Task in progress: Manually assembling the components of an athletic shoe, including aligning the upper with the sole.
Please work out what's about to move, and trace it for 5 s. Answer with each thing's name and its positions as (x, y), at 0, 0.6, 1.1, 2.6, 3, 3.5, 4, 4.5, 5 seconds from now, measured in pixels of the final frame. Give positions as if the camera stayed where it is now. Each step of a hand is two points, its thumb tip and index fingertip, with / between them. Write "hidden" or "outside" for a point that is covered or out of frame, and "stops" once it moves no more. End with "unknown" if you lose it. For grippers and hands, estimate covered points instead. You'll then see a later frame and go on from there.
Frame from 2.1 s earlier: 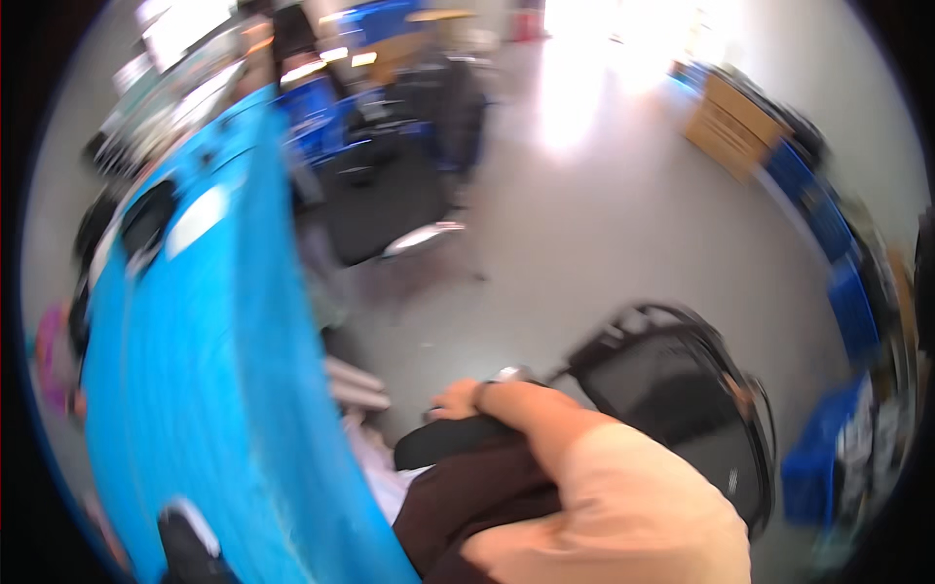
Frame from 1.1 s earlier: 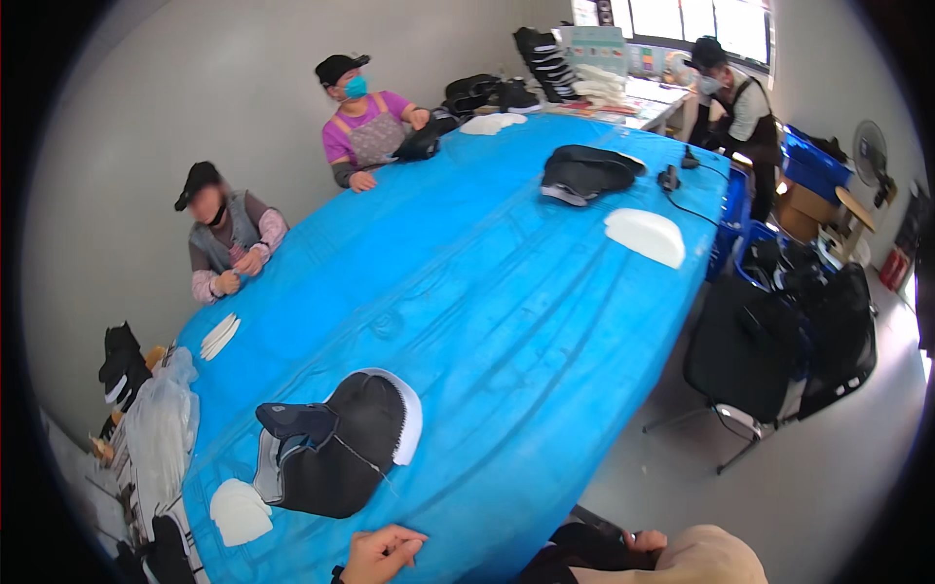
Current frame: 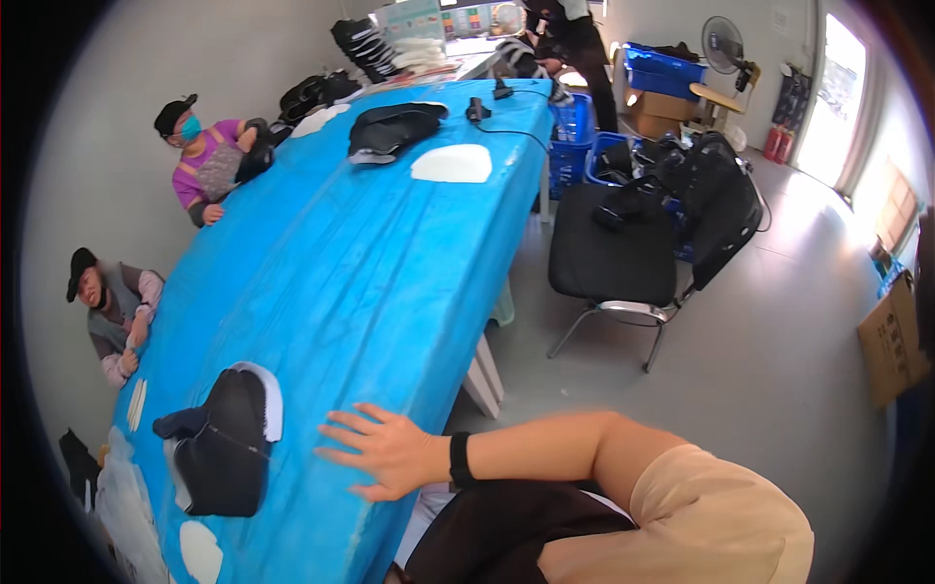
black shoe upper with white toe edge: (394, 131) (394, 131) (394, 131) (394, 131) (394, 131) (388, 125) (256, 208) (340, 349) (342, 341)
left hand: (376, 573)/(387, 572) (330, 546)/(340, 543) (333, 564)/(342, 558) outside outside outside outside (277, 565)/(229, 554) (232, 482)/(203, 474)
right hand: (356, 481)/(324, 447) (348, 479)/(319, 437) (355, 477)/(330, 438) (384, 167)/(390, 157) (387, 149)/(388, 141) (392, 133)/(380, 133) (318, 137)/(305, 150) (394, 290)/(395, 301) (387, 285)/(388, 291)

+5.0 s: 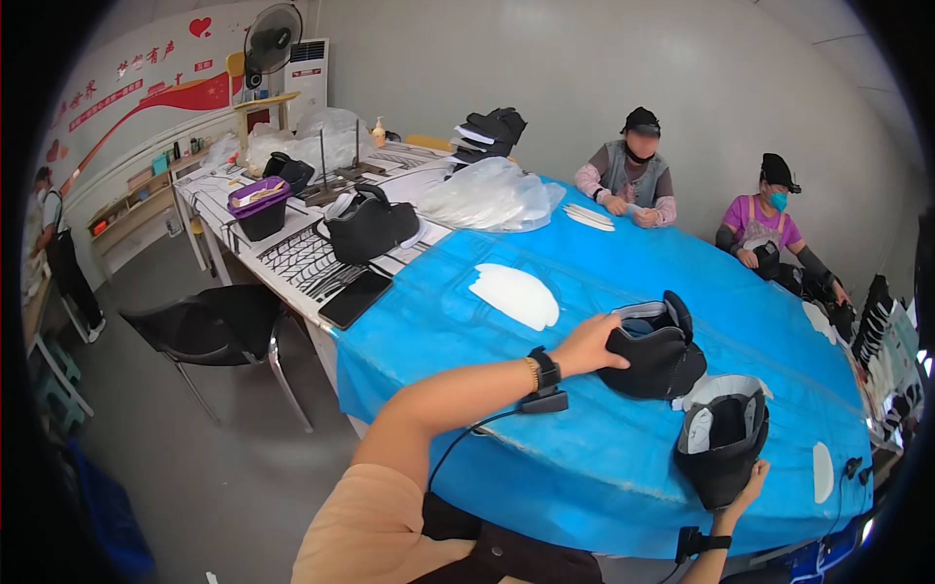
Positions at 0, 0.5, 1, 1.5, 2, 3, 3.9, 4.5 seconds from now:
black shoe upper with white toe edge: (652, 353) (430, 151) (353, 195) (386, 214) (402, 210) (392, 213) stops
black shoe upper with white toe edge: (722, 439) (719, 445) (711, 441) (713, 446) (717, 437) (728, 426) (600, 342) (585, 330)
white heel stiffener insert: hidden hidden hidden hidden hidden (525, 299) (495, 254) (478, 230)
left hand: (623, 361)/(620, 330) (405, 164)/(378, 166) (324, 180)/(310, 194) (364, 208)/(350, 197) (393, 236)/(401, 182) (496, 309)/(502, 282) (493, 244)/(484, 240) (483, 231)/(478, 231)
right hand: (757, 462)/(752, 463) (753, 465)/(751, 464) (746, 469)/(746, 469) (749, 470)/(748, 470) (748, 466)/(756, 460) (696, 473)/(753, 438) (639, 376)/(649, 317) (633, 347)/(632, 316)

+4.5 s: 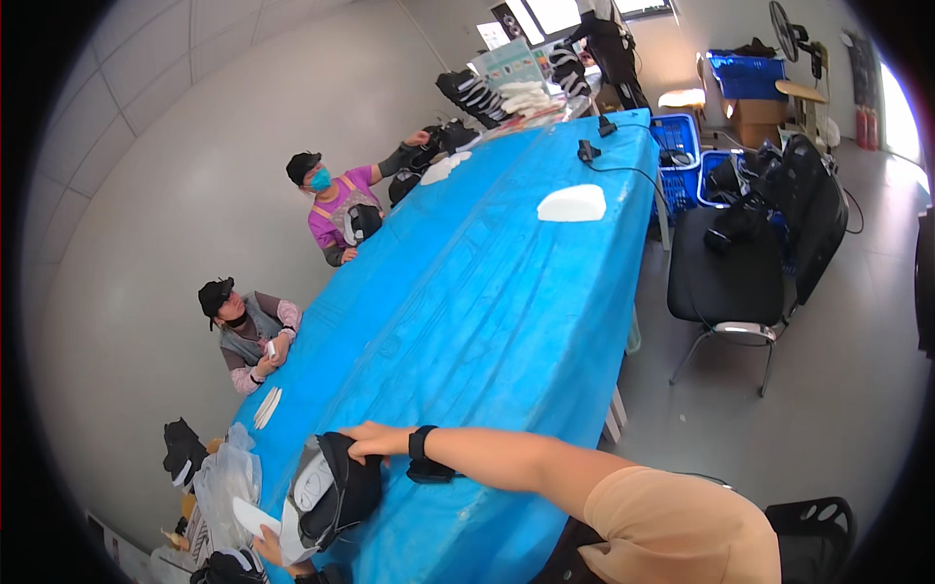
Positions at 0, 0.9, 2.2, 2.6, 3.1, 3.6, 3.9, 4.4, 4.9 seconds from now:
black shoe upper with white toe edge: (333, 493) (339, 454) (334, 470) (339, 465) (346, 452) (336, 471) (319, 491) (323, 477) (348, 453)
white heel stiffener insert: (257, 521) (330, 490) (372, 492) (373, 488) (344, 457) (345, 459) (337, 486) (333, 478) (320, 487)
left hand: (257, 520)/(259, 520) (324, 498)/(314, 495) (411, 503)/(327, 458) (401, 500)/(316, 452) (370, 473)/(323, 456) (366, 476)/(337, 462) (354, 490)/(330, 475) (346, 489)/(304, 478) (341, 494)/(280, 484)
right hand: (358, 453)/(337, 436) (355, 498)/(333, 470) (379, 449)/(361, 435) (392, 443)/(369, 430) (388, 421)/(377, 396) (365, 439)/(361, 424) (370, 469)/(359, 439) (358, 433)/(351, 393) (373, 393)/(384, 384)

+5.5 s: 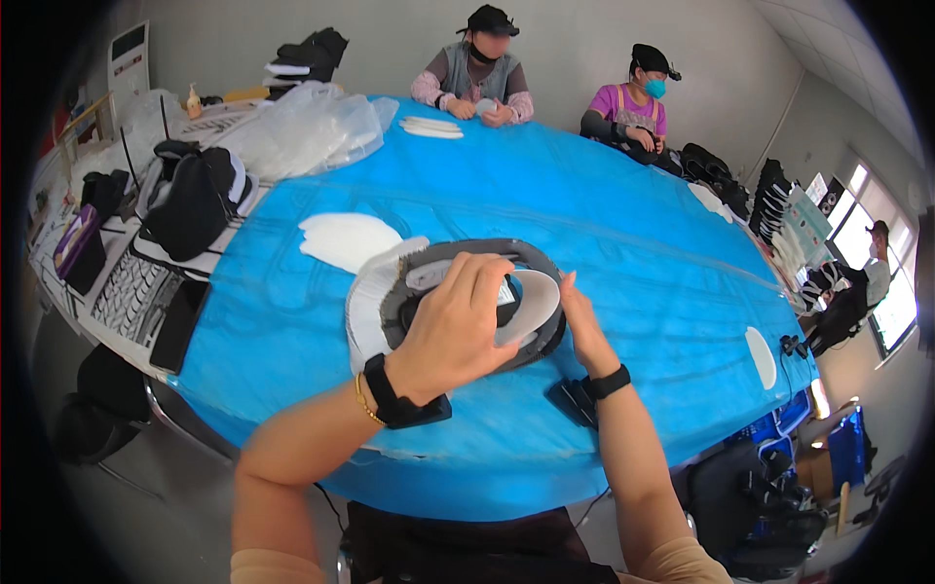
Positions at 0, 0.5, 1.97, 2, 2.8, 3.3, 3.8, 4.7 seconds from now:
black shoe upper with white toe edge: (453, 299) (442, 313) (440, 308) (441, 308) (447, 312) (449, 308) (513, 273) (612, 309)
white heel stiffener insert: (533, 302) (523, 291) (534, 299) (534, 299) (539, 298) (540, 302) (578, 293) (552, 363)
left hand: (517, 326)/(513, 262) (507, 312)/(501, 256) (518, 318)/(517, 258) (518, 319)/(519, 257) (520, 324)/(532, 263) (527, 331)/(531, 260) (474, 269)/(475, 235) (514, 309)/(512, 293)
right hand: (568, 273)/(547, 283) (574, 262)/(523, 271) (571, 272)/(531, 238) (571, 275)/(530, 238) (529, 294)/(532, 250) (546, 276)/(542, 268) (592, 297)/(581, 295) (545, 410)/(510, 433)

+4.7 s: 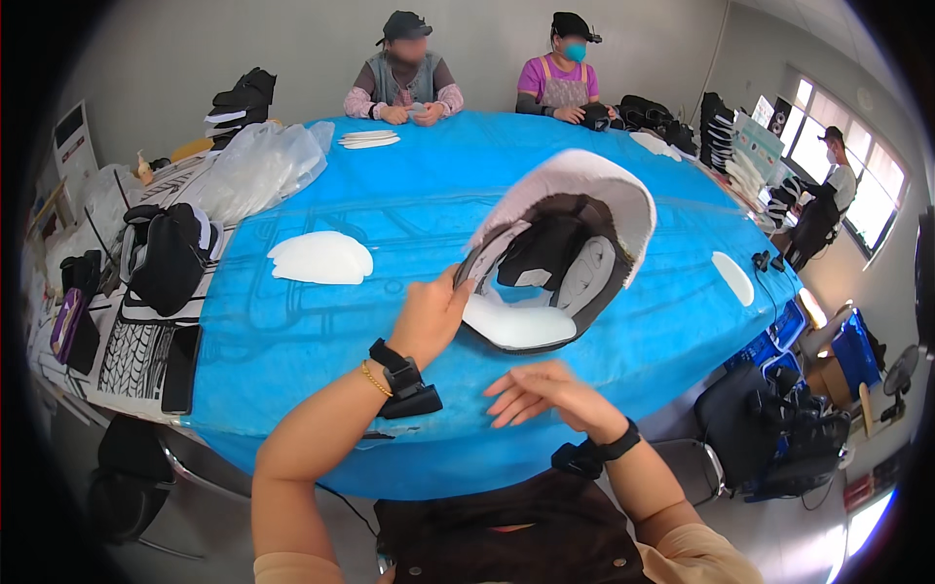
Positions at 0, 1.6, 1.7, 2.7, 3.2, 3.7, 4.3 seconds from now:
black shoe upper with white toe edge: (555, 257) (537, 316) (537, 316) (553, 316) (557, 302) (564, 287) (532, 302)
white heel stiffener insert: (519, 321) hidden hidden hidden (511, 333) (500, 327) (502, 357)
left hand: (471, 280)/(467, 267) (473, 312)/(480, 291) (475, 313)/(482, 291) (485, 312)/(491, 310) (472, 297)/(471, 295) (495, 300)/(475, 292) (498, 333)/(505, 325)
right hand: (517, 362)/(494, 393) (487, 327)/(490, 304) (487, 328)/(490, 305) (480, 323)/(479, 315) (562, 364)/(572, 372) (535, 342)/(538, 340) (525, 355)/(530, 326)

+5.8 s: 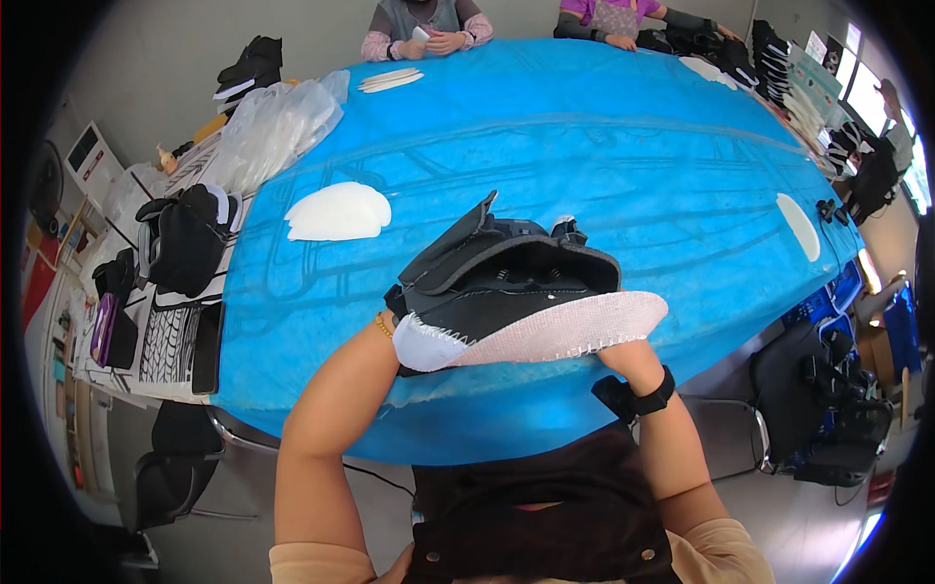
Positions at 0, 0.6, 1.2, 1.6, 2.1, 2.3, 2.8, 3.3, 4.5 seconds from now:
black shoe upper with white toe edge: (519, 292) (507, 302) (554, 151) (430, 160) (454, 242) (464, 251) (459, 165) (421, 182) (422, 229)
left hand: (527, 307)/(538, 258) (529, 320)/(537, 266) (506, 267)/(508, 255) (478, 223)/(452, 225) (394, 170)/(390, 225) (405, 192)/(387, 242) (455, 233)/(432, 221) (488, 224)/(492, 201) (505, 238)/(507, 207)
right hand: (568, 323)/(577, 317) (564, 320)/(577, 311) (596, 224)/(590, 262) (460, 205)/(480, 197) (444, 177)/(450, 204) (465, 165)/(459, 193) (499, 159)/(511, 134) (490, 164)/(503, 128) (522, 163)/(514, 146)

